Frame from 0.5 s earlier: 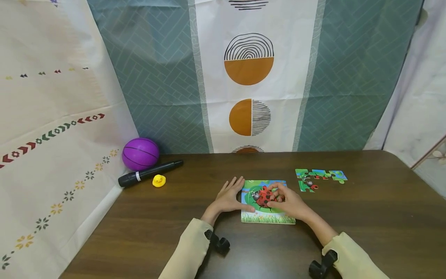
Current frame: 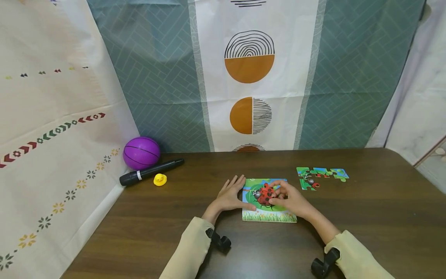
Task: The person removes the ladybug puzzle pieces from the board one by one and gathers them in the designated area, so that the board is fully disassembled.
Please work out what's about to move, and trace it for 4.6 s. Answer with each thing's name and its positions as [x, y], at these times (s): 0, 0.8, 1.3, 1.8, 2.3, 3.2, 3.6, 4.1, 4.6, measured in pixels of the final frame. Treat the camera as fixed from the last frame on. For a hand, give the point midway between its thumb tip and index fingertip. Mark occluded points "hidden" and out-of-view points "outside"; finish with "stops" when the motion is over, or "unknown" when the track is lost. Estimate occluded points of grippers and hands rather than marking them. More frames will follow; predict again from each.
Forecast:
red spotted ladybug body puzzle piece: [268, 192] [290, 179] [313, 177] [326, 181] [327, 182] [324, 186] stops
right hand: [268, 195] [291, 180] [315, 175] [326, 177] [329, 180] [324, 187] [326, 187] [327, 185] [319, 180]

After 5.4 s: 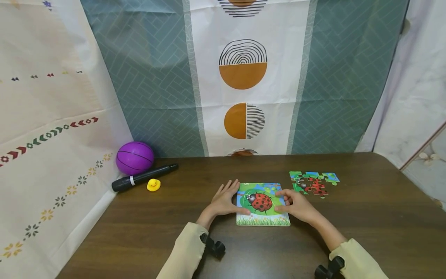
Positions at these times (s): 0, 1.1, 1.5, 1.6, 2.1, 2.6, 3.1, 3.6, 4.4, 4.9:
green and red ladybug rear puzzle piece: [277, 202] [277, 202] [277, 202] [277, 202] [277, 201] [276, 200] [275, 201] [276, 200] [311, 175] [337, 180]
right hand: [272, 202] [274, 202] [274, 204] [273, 206] [276, 207] [277, 204] [275, 203] [275, 201] [312, 178] [343, 180]

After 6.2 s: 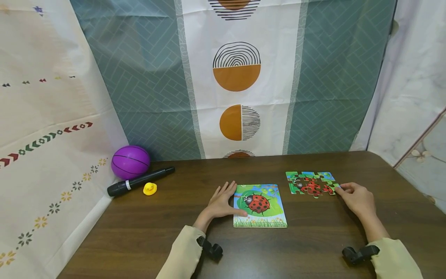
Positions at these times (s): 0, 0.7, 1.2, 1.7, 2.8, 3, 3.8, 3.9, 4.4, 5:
right hand: [338, 189] [339, 189] [320, 180] [256, 199] [245, 215] [245, 215] [245, 216] [245, 216] [245, 211] [248, 203]

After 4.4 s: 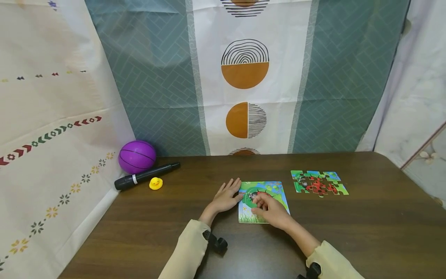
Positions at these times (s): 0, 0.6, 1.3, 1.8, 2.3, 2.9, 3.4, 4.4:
dark green and white corner puzzle piece: [249, 206] [252, 203] [302, 192] [306, 201] stops
right hand: [250, 208] [253, 200] [305, 188] [307, 197] [308, 199] [307, 200] [293, 196] [266, 213]

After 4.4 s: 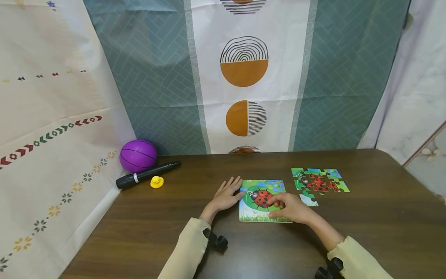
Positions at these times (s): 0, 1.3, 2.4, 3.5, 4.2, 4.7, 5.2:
green and white edge puzzle piece: [266, 210] [267, 208] [326, 199] stops
right hand: [265, 211] [269, 203] [328, 193] [327, 195] [297, 198] [280, 210] [280, 211]

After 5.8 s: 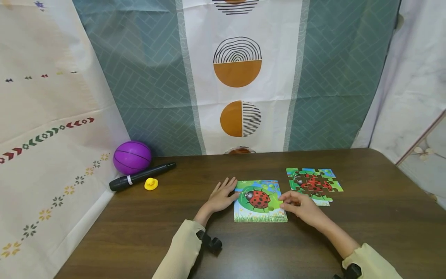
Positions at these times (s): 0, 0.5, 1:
light green and white corner puzzle piece: [276, 205] [316, 191] [343, 198]
right hand: [278, 204] [315, 186] [341, 192]

